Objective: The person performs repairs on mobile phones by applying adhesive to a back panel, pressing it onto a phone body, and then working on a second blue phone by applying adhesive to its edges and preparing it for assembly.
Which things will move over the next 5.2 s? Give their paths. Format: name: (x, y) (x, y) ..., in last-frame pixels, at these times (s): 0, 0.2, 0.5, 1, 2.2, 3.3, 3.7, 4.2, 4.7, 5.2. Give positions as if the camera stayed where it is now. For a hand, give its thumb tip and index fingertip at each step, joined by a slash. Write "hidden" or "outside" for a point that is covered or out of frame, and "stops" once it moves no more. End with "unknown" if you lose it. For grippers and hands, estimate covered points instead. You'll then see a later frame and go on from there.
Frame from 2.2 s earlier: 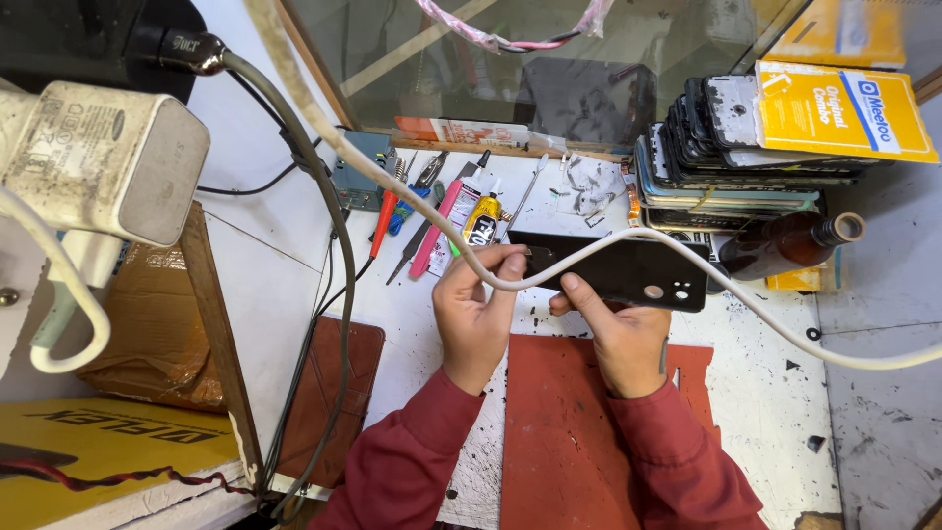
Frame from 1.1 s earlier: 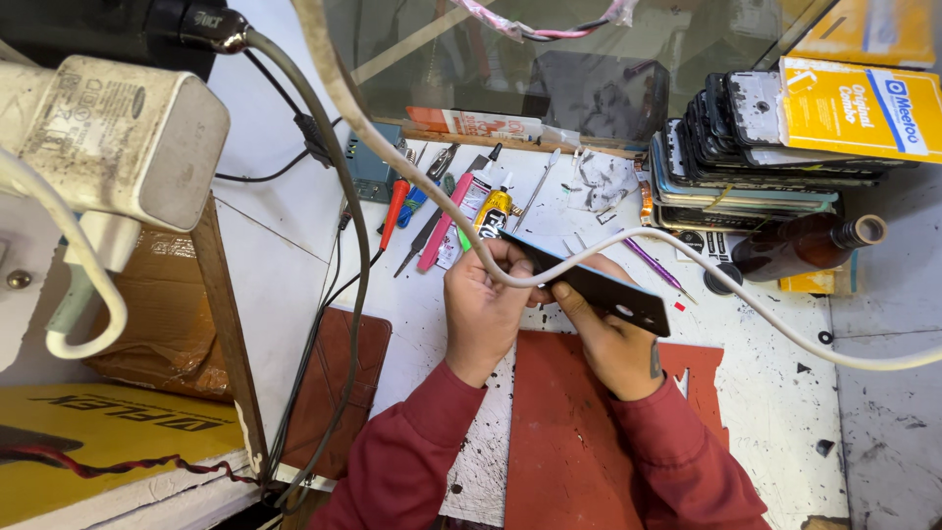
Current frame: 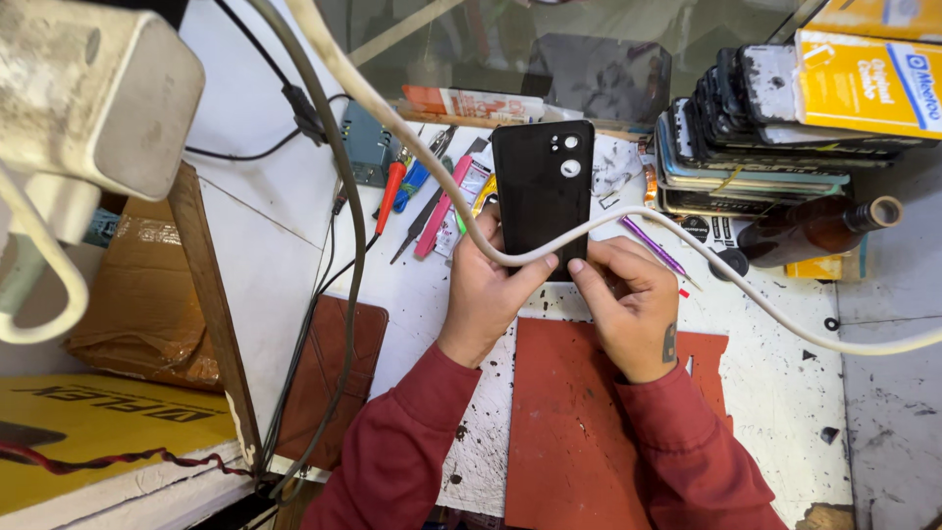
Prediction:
black and blue phone back panel: (545, 199) (543, 204) (528, 214) (519, 212) (565, 231) (567, 234) (565, 234) (565, 237) (559, 234) (568, 193)
left hand: (555, 255)/(537, 213) (556, 257)/(539, 215) (547, 262)/(545, 238) (546, 265)/(549, 242) (575, 286)/(574, 272) (578, 291)/(575, 276) (574, 290)/(572, 277) (575, 292)/(573, 277) (568, 284)/(570, 266) (548, 255)/(547, 214)
right hand: (576, 266)/(577, 251) (575, 267)/(573, 249) (569, 274)/(569, 254) (568, 272)/(567, 253) (603, 282)/(602, 262) (607, 283)/(606, 263) (605, 289)/(601, 263) (603, 287)/(602, 267) (597, 288)/(595, 263) (585, 268)/(578, 257)

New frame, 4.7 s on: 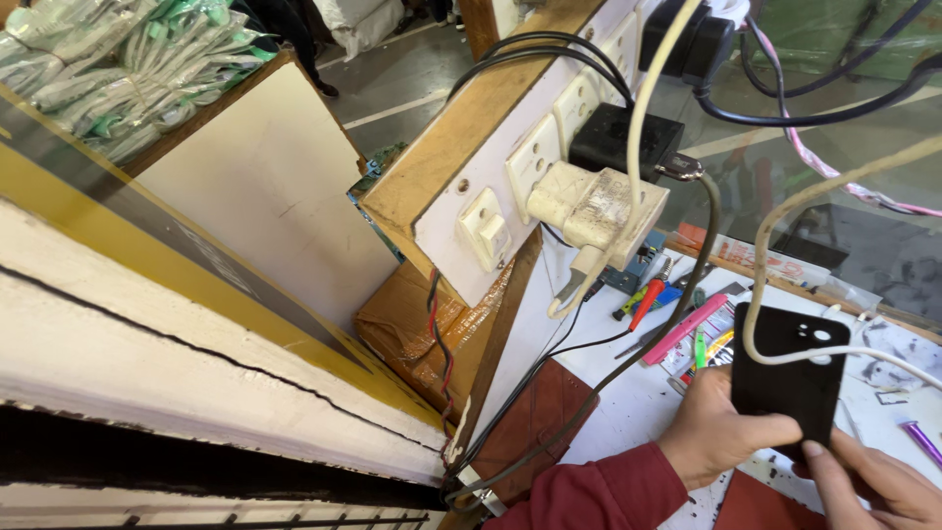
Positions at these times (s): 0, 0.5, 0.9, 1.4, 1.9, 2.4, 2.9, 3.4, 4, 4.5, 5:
black and blue phone back panel: (787, 377) (814, 343) (876, 369) (867, 406) (816, 416) (837, 409) (863, 434) (879, 435) (867, 432) (863, 434) (879, 439)
left hand: (793, 427)/(800, 411) (776, 392)/(784, 354) (777, 384)/(782, 342) (790, 391)/(797, 383) (762, 397)/(767, 388) (766, 396)/(758, 384) (789, 394)/(792, 382) (787, 388)/(782, 382) (777, 383)/(772, 379) (779, 398)/(777, 390) (802, 403)/(800, 370)
right hand: (816, 449)/(819, 422) (813, 420)/(806, 406) (825, 412)/(820, 415) (798, 417)/(805, 406) (785, 422)/(798, 411) (790, 424)/(796, 405) (807, 425)/(813, 405) (820, 424)/(810, 409) (808, 426)/(812, 407) (806, 428)/(811, 413) (823, 431)/(832, 410)

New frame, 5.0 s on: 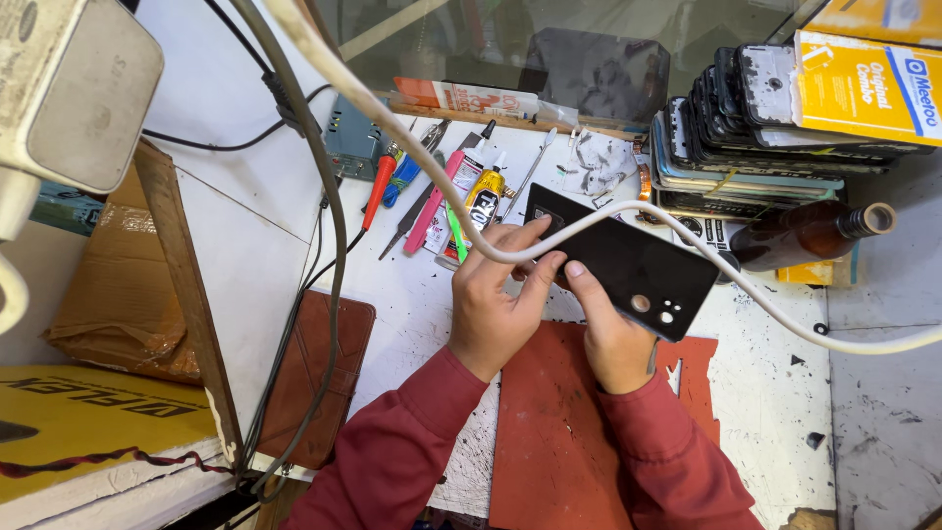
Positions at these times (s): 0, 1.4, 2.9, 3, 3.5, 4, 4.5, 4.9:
black and blue phone back panel: (620, 264) (582, 280) (616, 264) (623, 258) (614, 243) (627, 240) (673, 253) (664, 256)
left hand: (555, 255)/(546, 222) (530, 249)/(528, 234) (520, 230)/(520, 227) (515, 229)/(520, 225) (494, 232)/(511, 257) (496, 227)/(517, 199) (516, 236)/(522, 206) (539, 238)/(535, 202)
right hand: (580, 272)/(585, 249) (557, 279)/(555, 256) (569, 275)/(566, 243) (585, 268)/(580, 238) (608, 258)/(600, 223) (619, 257)/(621, 220) (628, 266)/(645, 234) (628, 272)/(628, 246)

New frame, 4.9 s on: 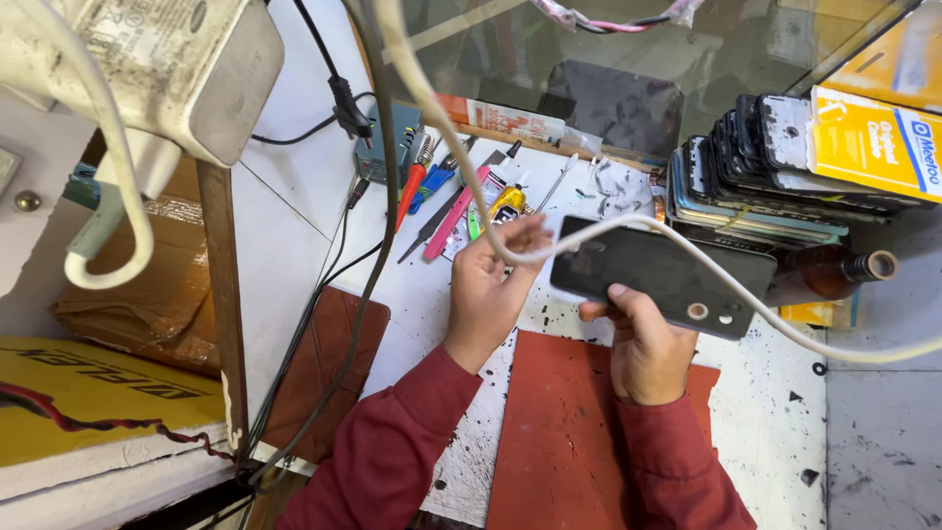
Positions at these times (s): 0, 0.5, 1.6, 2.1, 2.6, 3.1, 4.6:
black and blue phone back panel: (662, 277) (626, 240) (615, 257) (615, 237) (608, 246) (614, 246) (595, 299)
left hand: (545, 252)/(544, 218) (561, 277)/(562, 265) (567, 299)/(563, 298) (545, 285)/(556, 269) (544, 281)/(550, 275) (546, 279)/(549, 271) (542, 262)/(538, 250)
right hand: (627, 290)/(628, 265) (592, 284)/(595, 275) (604, 289)/(613, 272) (587, 292)/(593, 286) (577, 293)/(580, 278) (578, 293)/(582, 282) (572, 291)/(576, 265)

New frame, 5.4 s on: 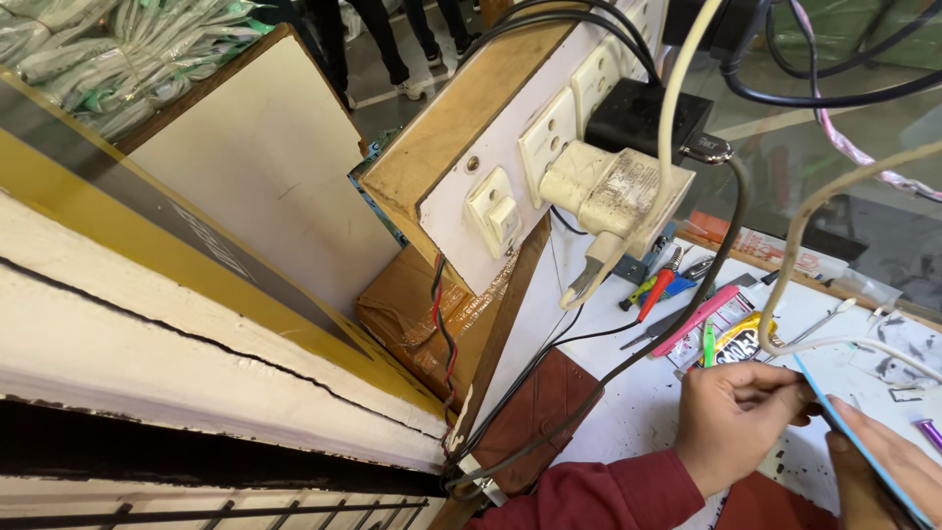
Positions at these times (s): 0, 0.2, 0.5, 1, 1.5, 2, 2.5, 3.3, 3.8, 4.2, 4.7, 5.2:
black and blue phone back panel: (861, 449) (865, 447) (887, 452) (872, 455) (899, 441) (864, 441) (801, 425) (820, 471) (820, 471) (815, 457) (813, 450) (804, 450)
left hand: (810, 393)/(806, 391) (804, 395)/(800, 400) (806, 395)/(802, 400) (804, 401)/(800, 407) (780, 375)/(787, 369) (785, 374)/(785, 374) (760, 362)/(757, 358) (821, 423)/(808, 418) (824, 426)/(827, 385) (815, 401)/(816, 390) (817, 394)/(815, 381) (798, 385)/(796, 387)
right hand: (837, 439)/(841, 418) (829, 431)/(834, 414) (846, 433)/(861, 403) (830, 428)/(836, 414) (838, 443)/(856, 415) (821, 419)/(834, 397) (774, 464)/(797, 389) (835, 452)/(852, 420) (854, 436)/(849, 404) (850, 424)/(835, 396) (854, 425)/(843, 398) (837, 425)/(828, 398)

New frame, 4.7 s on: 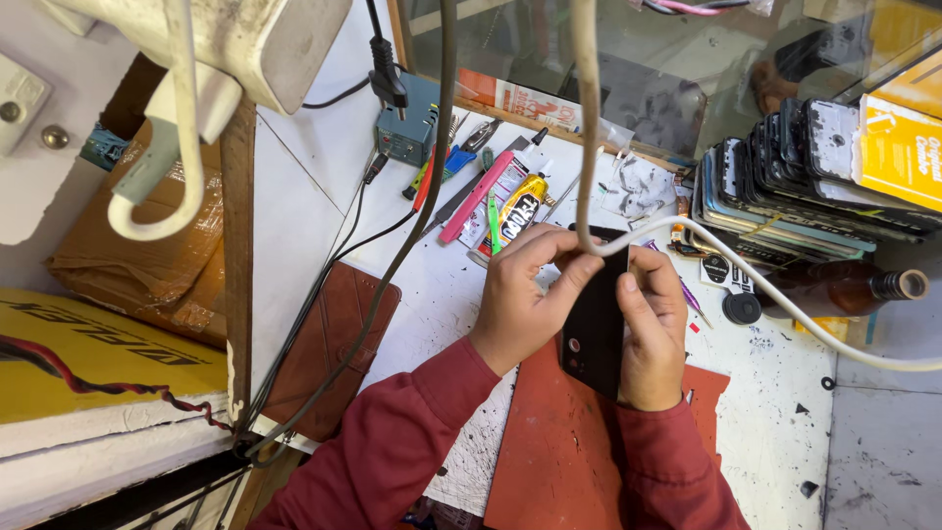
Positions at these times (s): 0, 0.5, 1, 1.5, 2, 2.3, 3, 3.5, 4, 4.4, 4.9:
left hand: (594, 258)/(591, 245) (581, 252)/(581, 255) (587, 250)/(577, 248) (592, 252)/(583, 233) (583, 255)/(581, 250) (581, 264)/(568, 261) (588, 256)/(579, 239) (567, 256)/(561, 254) (574, 251)/(567, 251) (585, 258)/(585, 234) (574, 254)/(576, 255)
right hand: (625, 280)/(618, 255) (613, 283)/(606, 258) (610, 286)/(607, 260) (642, 279)/(634, 253) (600, 295)/(610, 258) (593, 303)/(599, 264) (598, 299)/(611, 262) (586, 308)/(591, 269) (622, 290)/(609, 259) (597, 305)/(613, 264) (604, 306)/(603, 267)

